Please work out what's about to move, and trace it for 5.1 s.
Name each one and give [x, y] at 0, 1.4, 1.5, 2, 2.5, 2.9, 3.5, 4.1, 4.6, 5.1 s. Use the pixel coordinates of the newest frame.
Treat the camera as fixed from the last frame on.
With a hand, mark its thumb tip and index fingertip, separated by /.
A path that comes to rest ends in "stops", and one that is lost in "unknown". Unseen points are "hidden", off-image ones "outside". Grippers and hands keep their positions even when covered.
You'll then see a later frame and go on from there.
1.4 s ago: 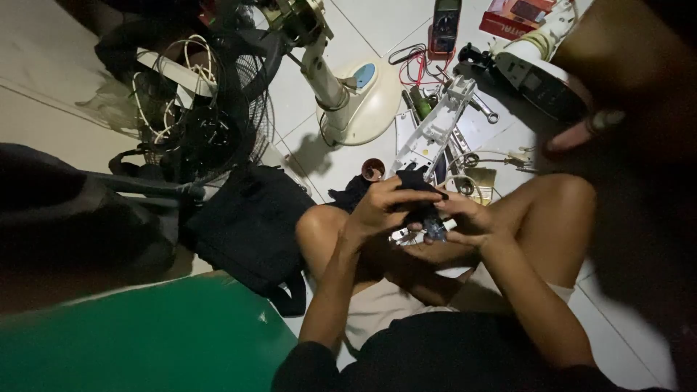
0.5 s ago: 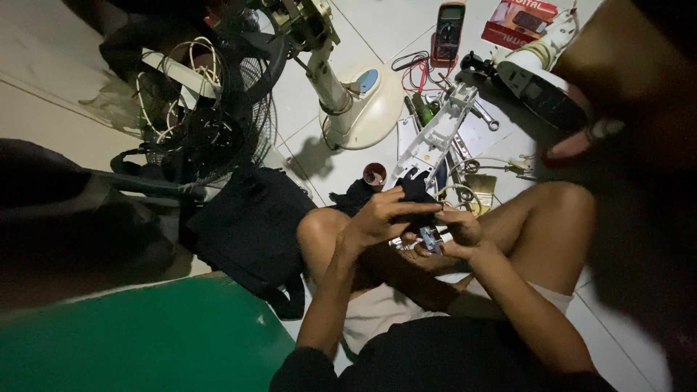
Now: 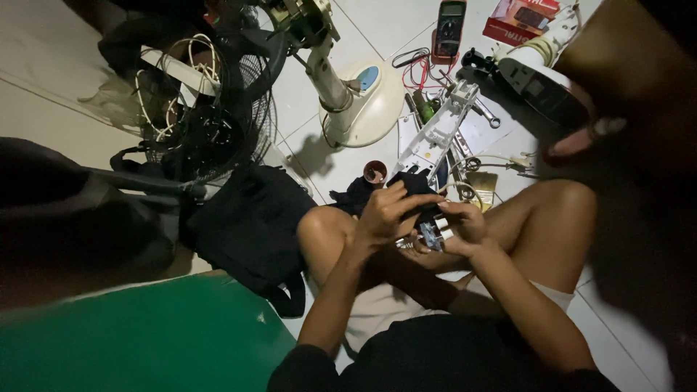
black cloth: [414, 192] [404, 210] [401, 209] [408, 203] [406, 204] [413, 216] [407, 213] [405, 209] [406, 214] [410, 208]
push-button fan switch with wires: [433, 232] [461, 194] [459, 193] [447, 202] [447, 204] [440, 207] [454, 194] [460, 193] [456, 197] [450, 202]
left hand: [421, 208]/[438, 198] [402, 195]/[408, 187] [388, 187]/[399, 175] [400, 204]/[415, 164] [417, 228]/[422, 179] [429, 240]/[428, 210] [408, 205]/[400, 189] [419, 213]/[400, 195] [406, 199]/[397, 193] [424, 224]/[426, 203]
right hand: [441, 205]/[429, 203] [423, 206]/[447, 174] [422, 210]/[441, 175] [425, 231]/[429, 194] [428, 237]/[426, 193] [434, 236]/[430, 193] [434, 219]/[430, 184] [434, 212]/[434, 183] [431, 214]/[430, 185] [433, 225]/[429, 192]

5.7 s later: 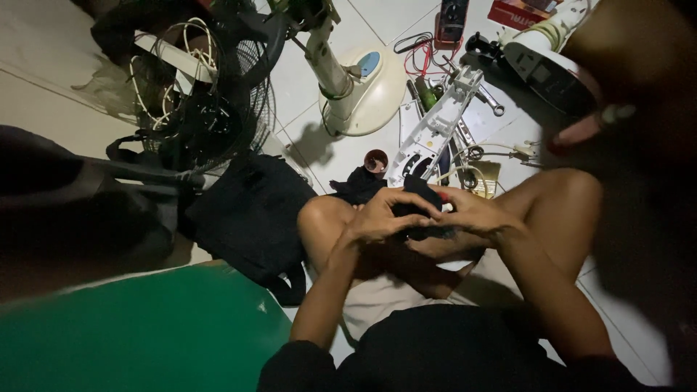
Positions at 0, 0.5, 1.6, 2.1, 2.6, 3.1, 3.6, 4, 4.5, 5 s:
black cloth: [420, 200] [425, 192] [426, 203] [414, 200] [415, 199] [413, 209] [396, 204] [387, 214] [392, 202] [411, 213]
push-button fan switch with wires: [445, 207] [443, 214] [444, 213] [461, 183] [462, 184] [463, 186] [447, 183] [429, 197] [431, 183] hidden
left hand: [429, 225]/[436, 215] [428, 229]/[432, 227] [428, 237]/[437, 230] [403, 188]/[417, 170] [421, 205]/[429, 177] [409, 200]/[412, 197] [386, 201]/[377, 166] [372, 190]/[371, 197] [388, 188]/[369, 154] [405, 210]/[407, 179]
right hand: [432, 219]/[420, 210] [428, 228]/[435, 226] [433, 236]/[434, 229] [440, 215]/[434, 174] [440, 214]/[436, 173] [442, 200]/[442, 177] [433, 187]/[438, 177] [419, 201]/[423, 177] [414, 194]/[424, 169] [409, 217]/[409, 203]

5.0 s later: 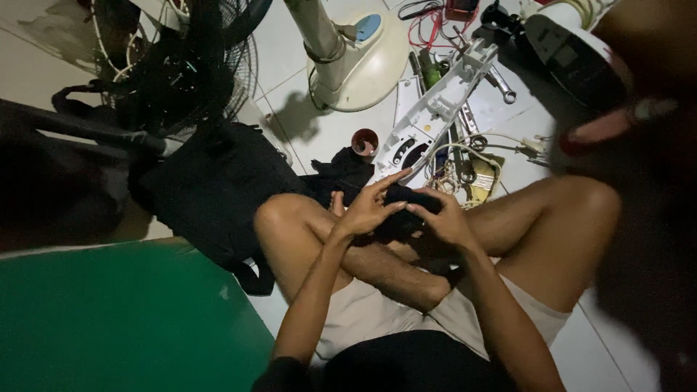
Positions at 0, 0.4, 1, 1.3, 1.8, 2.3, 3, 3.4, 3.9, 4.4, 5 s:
black cloth: [409, 209] [432, 202] [423, 192] [470, 198] [475, 193] [437, 200] [398, 204] stops
small white plastic fan joint: [391, 226] [391, 226] [391, 226] [391, 226] [398, 219] [374, 167] [313, 154] [325, 160] [320, 176] [326, 175] [325, 179]
long white plastic fan housing: [438, 108] [438, 108] [438, 108] [438, 108] [438, 108] [438, 108] [438, 108] [438, 108] [438, 108] [405, 113] [462, 115]
left hand: [403, 206]/[409, 170] [405, 207]/[405, 183] [407, 192]/[411, 183] [389, 181]/[393, 180] [389, 221]/[389, 216] [362, 171]/[362, 165] [296, 164]/[303, 154] [306, 165]/[315, 153] [303, 165]/[310, 161] stops
right hand: [406, 212]/[408, 197] [469, 174]/[459, 172] [452, 179]/[460, 173] [526, 177]/[519, 171] [517, 167]/[507, 174] [469, 175]/[470, 177] [379, 236]/[392, 242] [368, 219]/[370, 208] [379, 222]/[377, 215] [391, 171]/[394, 191] [469, 183]/[466, 189]

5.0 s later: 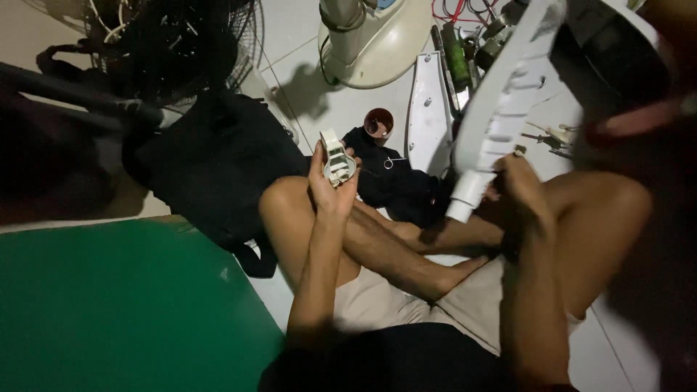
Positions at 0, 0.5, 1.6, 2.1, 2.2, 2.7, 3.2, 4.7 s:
small white plastic fan joint: [338, 160] [357, 159] [366, 137] [369, 144] [358, 158] [379, 164] [407, 161] [412, 181]
long white plastic fan housing: [504, 96] [517, 72] [461, 79] stops
small metal ring pin: [389, 163] [389, 163] hidden [392, 165] [398, 176] [441, 179] [444, 174] [430, 178]
left hand: [316, 143]/[326, 142] [340, 146]/[359, 134] [370, 142]/[361, 133] [356, 141]/[357, 129] [322, 137]/[353, 131] [360, 142]/[389, 139] [412, 177]/[408, 157] [421, 195]/[421, 165]
right hand: [489, 168]/[485, 175] [536, 125]/[535, 139] [396, 164]/[392, 153] [401, 170]/[401, 165] [412, 178]/[408, 171] [446, 171]/[448, 166] [443, 176]/[448, 171] [432, 178]/[445, 176]

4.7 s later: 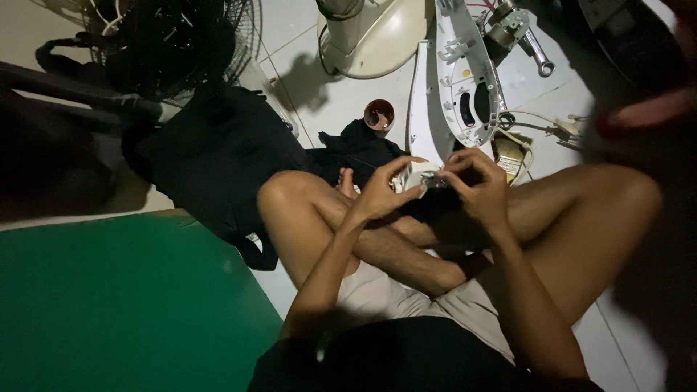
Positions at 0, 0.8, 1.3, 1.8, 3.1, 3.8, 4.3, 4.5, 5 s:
black cloth: [431, 205] [418, 197] [445, 241] [435, 170] [436, 172] [429, 181] [424, 187] [433, 186] [434, 180]
small white plastic fan joint: [415, 177] [382, 158] [389, 162] [404, 169] [409, 175] [406, 159] [412, 160] stops
left hand: [423, 192]/[425, 161] [393, 154]/[381, 151] [398, 162]/[390, 158] [410, 178]/[413, 157] [427, 183]/[427, 151] [407, 178]/[410, 146] [410, 180]/[414, 146] [411, 176]/[404, 142] [425, 182]/[423, 154]
right hand: [436, 174]/[449, 172] [440, 212]/[435, 204] [455, 202]/[451, 196] [431, 171]/[437, 162] [440, 153]/[444, 153] [453, 194]/[448, 172] [415, 213]/[432, 156] [426, 179]/[435, 156] [437, 165]/[455, 166]

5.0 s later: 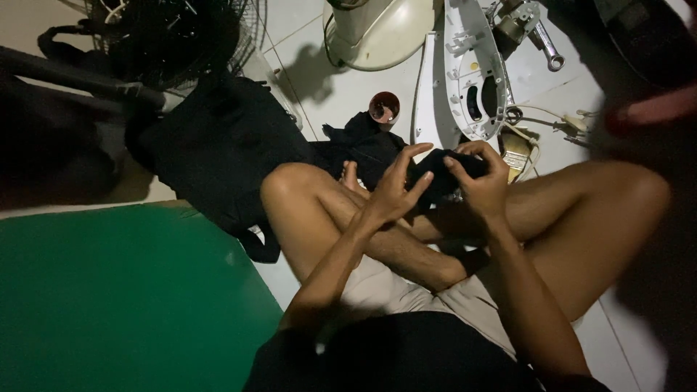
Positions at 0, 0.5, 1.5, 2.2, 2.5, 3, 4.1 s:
black cloth: [440, 174] [438, 170] [424, 184] [440, 202] [431, 195] [428, 180] [421, 173]
small white plastic fan joint: [417, 156] [416, 160] [408, 162] [406, 181] [396, 179] [396, 171] [393, 151]
left hand: [430, 176]/[429, 147] [430, 173]/[420, 130] [424, 177]/[414, 147] [415, 213]/[422, 186] [414, 219]/[417, 183] [414, 199]/[411, 168] [395, 154]/[395, 138]
right hand: [443, 158]/[461, 160] [439, 148]/[437, 168] [432, 207]/[426, 182] [419, 222]/[414, 171] [415, 186]/[395, 157] [429, 164]/[393, 152] [413, 178]/[422, 166]

